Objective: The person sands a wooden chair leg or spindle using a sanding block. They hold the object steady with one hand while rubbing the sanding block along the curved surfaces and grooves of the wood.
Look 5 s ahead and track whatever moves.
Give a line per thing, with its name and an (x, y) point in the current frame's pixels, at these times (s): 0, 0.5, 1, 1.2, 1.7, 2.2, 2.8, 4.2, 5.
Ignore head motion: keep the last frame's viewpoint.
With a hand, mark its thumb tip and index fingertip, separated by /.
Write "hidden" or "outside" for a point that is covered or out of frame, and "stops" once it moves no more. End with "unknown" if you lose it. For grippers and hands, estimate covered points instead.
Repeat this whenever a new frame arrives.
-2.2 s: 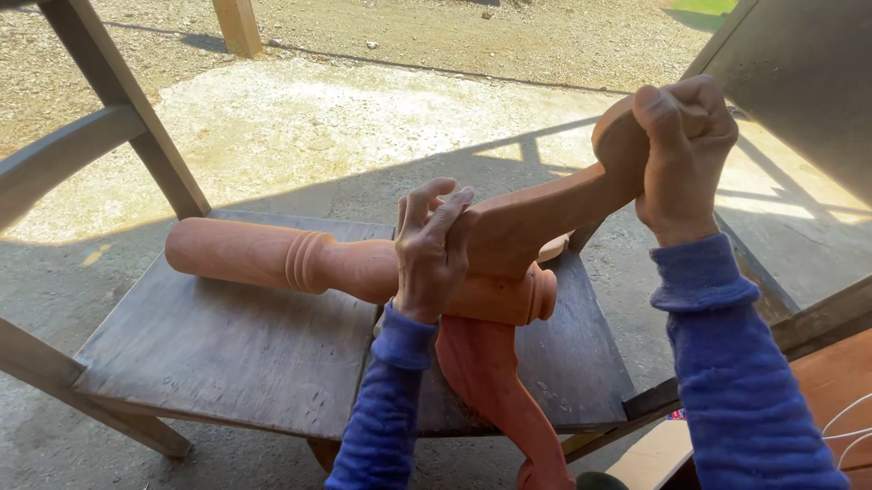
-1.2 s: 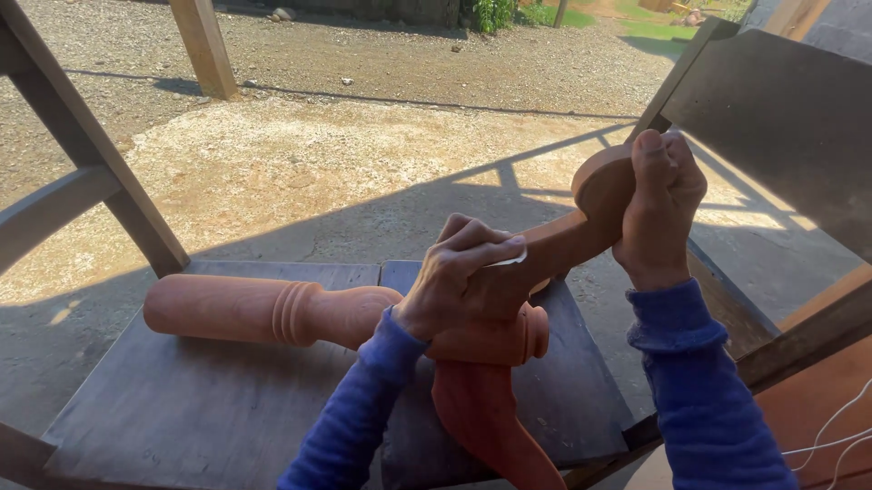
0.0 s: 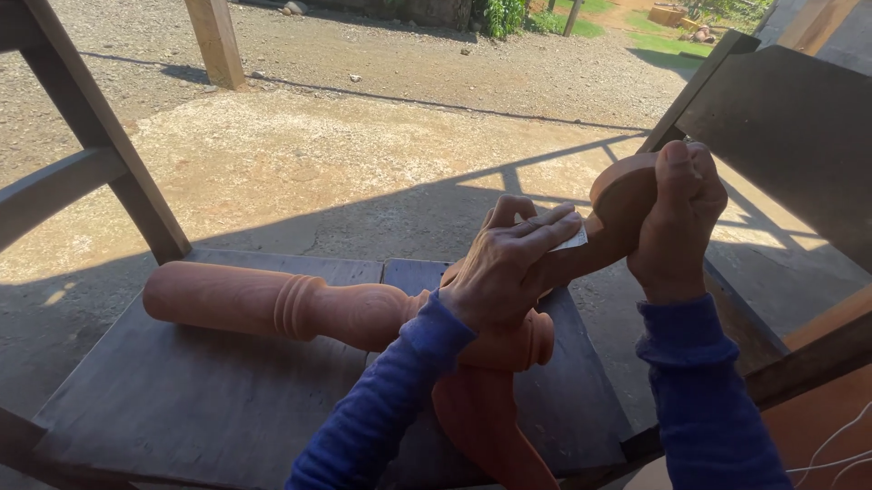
wooden turned pedestal with curved legs: (474, 338) (470, 340) (483, 335) (489, 339) (501, 333) (516, 333) (536, 333) stops
small piece of sandpaper: (570, 237) (541, 255) (580, 236) (586, 237) (589, 199) hidden hidden (738, 145) (672, 178)
left hand: (563, 270)/(571, 226) (537, 286)/(544, 235) (591, 245)/(585, 205) (593, 256)/(589, 218) (598, 218)/(604, 192) (739, 181)/(707, 177) (762, 154)/(716, 152) (747, 184)/(717, 169) (695, 208)/(701, 161)
right hand: (682, 147)/(664, 187) (676, 151)/(665, 192) (674, 152)/(655, 179) (671, 149)/(656, 180) (710, 163)/(657, 172) (709, 174)/(648, 190) (595, 186)/(606, 168) (582, 197)/(606, 170) (701, 201)/(628, 171)

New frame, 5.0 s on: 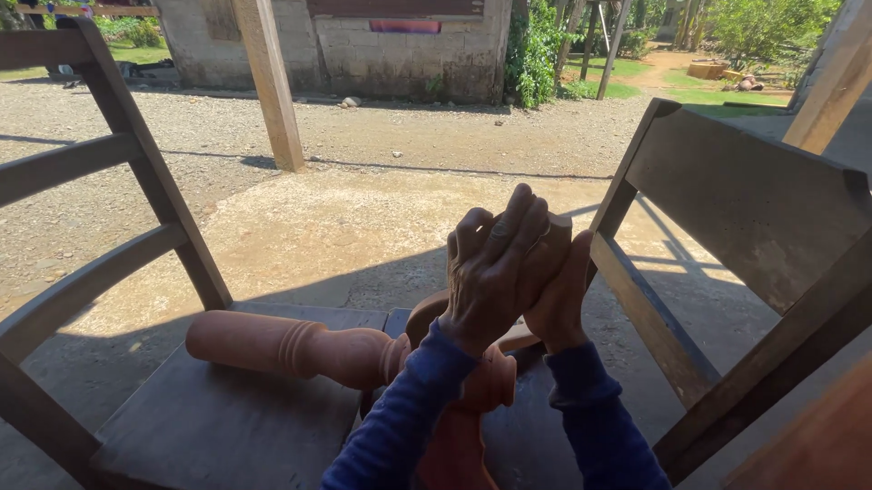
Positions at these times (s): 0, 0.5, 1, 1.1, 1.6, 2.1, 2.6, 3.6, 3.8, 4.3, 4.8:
wooden turned pedestal with curved legs: (452, 373) (427, 363) (425, 365) (425, 361) (428, 367) (437, 365) (450, 365) (436, 372) (414, 389) (405, 379) (397, 375)
small piece of sandpaper: (514, 233) (484, 250) (514, 195) (508, 196) (479, 217) (502, 205) (523, 204) (486, 277) (471, 236) (467, 275) (490, 258)
left hand: (549, 255)/(540, 218) (501, 264)/(483, 226) (505, 207)/(526, 188) (502, 216)/(521, 197) (484, 220)/(498, 196) (499, 217)/(518, 208) (528, 208)/(531, 192) (500, 307)/(497, 277) (479, 238)/(494, 239) (499, 286)/(476, 263) (503, 270)/(483, 241)
right hand: (595, 247)/(538, 222) (584, 232)/(519, 217) (588, 246)/(534, 208) (589, 247)/(536, 207) (582, 241)/(532, 213) (587, 247)/(539, 219) (586, 241)/(532, 220) (591, 239)/(550, 222) (579, 212)/(539, 194) (521, 208)/(501, 214) (518, 212)/(502, 216)

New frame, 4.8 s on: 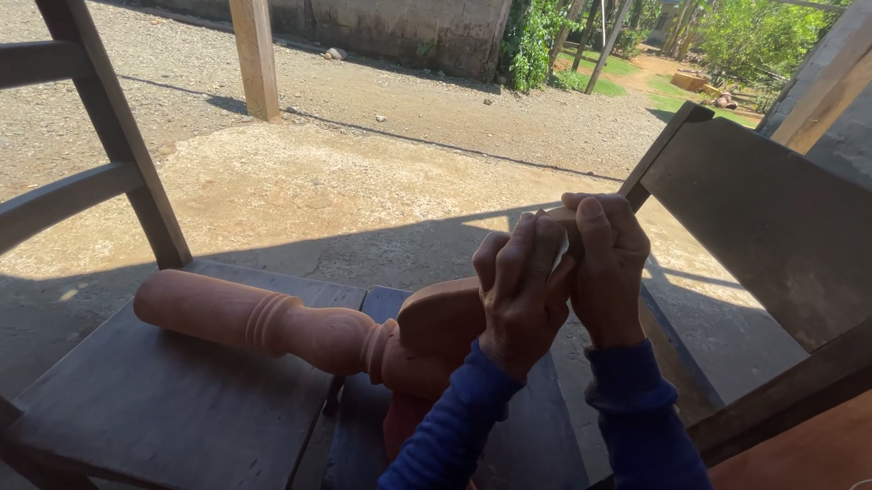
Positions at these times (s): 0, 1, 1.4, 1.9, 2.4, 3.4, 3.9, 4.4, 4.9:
wooden turned pedestal with curved legs: (433, 365) (415, 328) (416, 351) (418, 356) (407, 356) (413, 356) (416, 365) (418, 361) (412, 356)
small piece of sandpaper: (560, 250) (538, 269) (481, 280) (510, 267) (507, 283) (464, 324) (514, 307) (522, 306) (429, 280)
left hand: (568, 265)/(559, 231) (534, 269)/(526, 237) (482, 299)/(478, 256) (504, 295)/(508, 255) (501, 304)/(507, 267) (465, 333)/(467, 306) (519, 319)/(513, 289) (521, 300)/(513, 267) (441, 294)/(439, 270)
right hand: (595, 205)/(571, 207) (603, 207)/(584, 216) (601, 206)/(576, 212) (602, 200)/(578, 211) (600, 202)/(575, 209) (603, 208)/(579, 209) (595, 205)/(576, 205) (609, 199)/(585, 201) (556, 230)/(587, 209)

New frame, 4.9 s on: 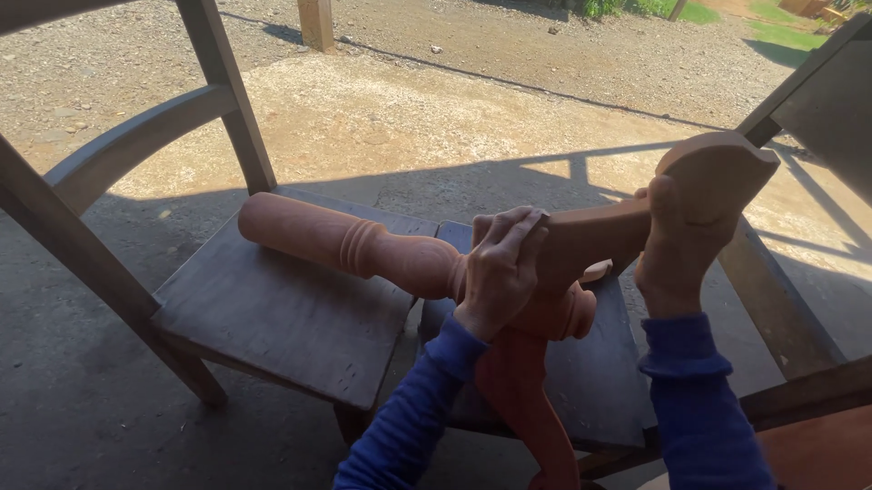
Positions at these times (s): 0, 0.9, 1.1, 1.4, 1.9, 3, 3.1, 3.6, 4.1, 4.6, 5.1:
wooden turned pedestal with curved legs: (515, 293) (501, 294) (503, 289) (514, 288) (517, 297) (516, 310) (518, 314) (513, 316) (509, 311) stops
small piece of sandpaper: (540, 223) (494, 231) (507, 269) (459, 234) (490, 263) (487, 276) (493, 269) (488, 289) (486, 275) (524, 238) (597, 217)
left hand: (551, 237)/(550, 215) (498, 231)/(504, 233) (519, 272)/(516, 270) (461, 234)/(469, 240) (487, 267)/(498, 263) (493, 272)/(496, 268) (497, 271)/(500, 269) (490, 305)/(490, 290) (496, 285)/(499, 258) (527, 249)/(536, 230) (594, 239)/(601, 223)
right hand: (681, 180)/(711, 161) (602, 222)/(626, 207) (588, 225)/(600, 218) (545, 247)/(562, 230) (547, 253)/(561, 234) (552, 260)/(568, 240) (552, 259)/(567, 242) (551, 261)/(568, 245) (551, 260)/(567, 244) (549, 256)/(567, 237) (561, 248)/(575, 226)

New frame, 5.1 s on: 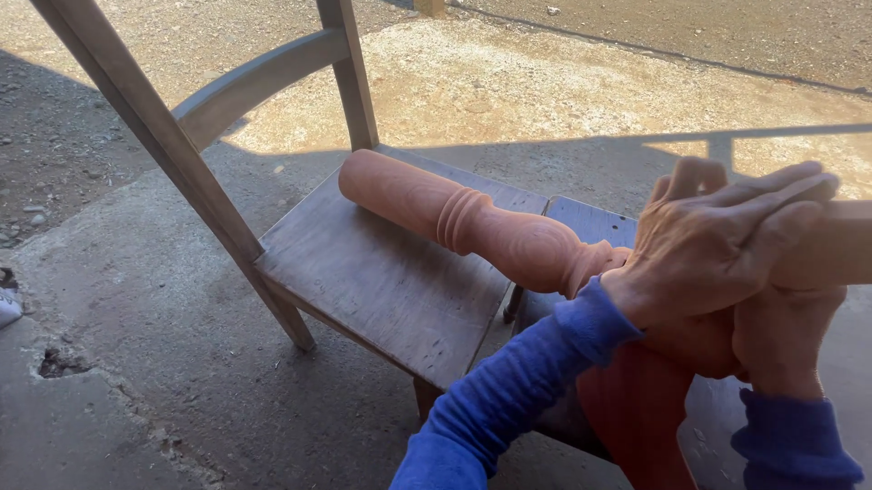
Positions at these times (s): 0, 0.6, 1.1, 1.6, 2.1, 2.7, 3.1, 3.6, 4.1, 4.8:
wooden turned pedestal with curved legs: (643, 299) (639, 302) (644, 300) (642, 296) (648, 301) (651, 295) (650, 289) (656, 290) (663, 299) (654, 293)
small piece of sandpaper: (809, 195) (686, 217) (669, 230) (645, 230) (686, 235) (724, 237) (741, 252) (691, 249) (704, 237) (722, 232)
left hand: (797, 225)/(811, 205) (674, 235)/(693, 211) (663, 242)/(684, 224) (647, 235)/(672, 214) (671, 243)/(689, 214) (709, 240)/(736, 202) (721, 256)/(751, 225) (704, 259)/(716, 225) (710, 251)/(727, 207) (726, 254)/(738, 199)
right hand: (737, 232)/(762, 205) (736, 242)/(754, 216) (743, 241)/(757, 225) (757, 243)/(739, 226) (790, 253)/(741, 231) (818, 265)/(737, 232) (819, 260)/(737, 222) (815, 261)/(742, 224) (803, 265)/(762, 232) (823, 269)/(749, 228)

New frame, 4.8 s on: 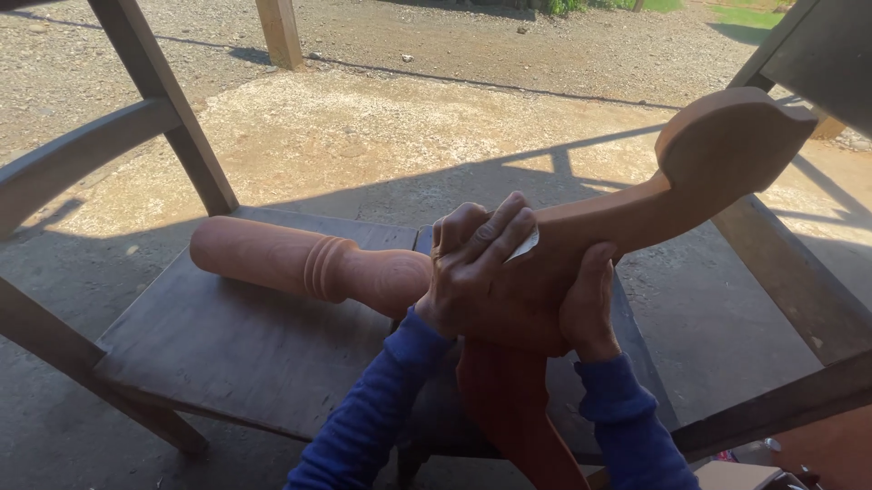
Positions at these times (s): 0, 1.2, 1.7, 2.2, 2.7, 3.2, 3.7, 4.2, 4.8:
wooden turned pedestal with curved legs: (501, 305) (503, 300) (513, 310) (519, 319) (536, 323) (536, 323) (536, 323) (502, 310) (476, 304)
small piece of sandpaper: (525, 242) (517, 203) (466, 257) (468, 266) (474, 376) (538, 349) (448, 332) (448, 285) (447, 285)
left hand: (536, 260)/(525, 214) (529, 217)/(546, 204) (473, 260)/(485, 249) (469, 268)/(477, 273) (445, 345)/(487, 356) (520, 453)/(554, 383) (465, 330)/(469, 309) (467, 272)/(477, 260) (452, 272)/(464, 254)
right hand: (614, 250)/(566, 225) (595, 247)/(549, 228) (596, 247)/(557, 228) (576, 252)/(546, 245) (617, 310)/(619, 303) (565, 331)/(541, 321) (527, 366)/(518, 360) (525, 303)/(546, 279) (531, 288)/(544, 269)

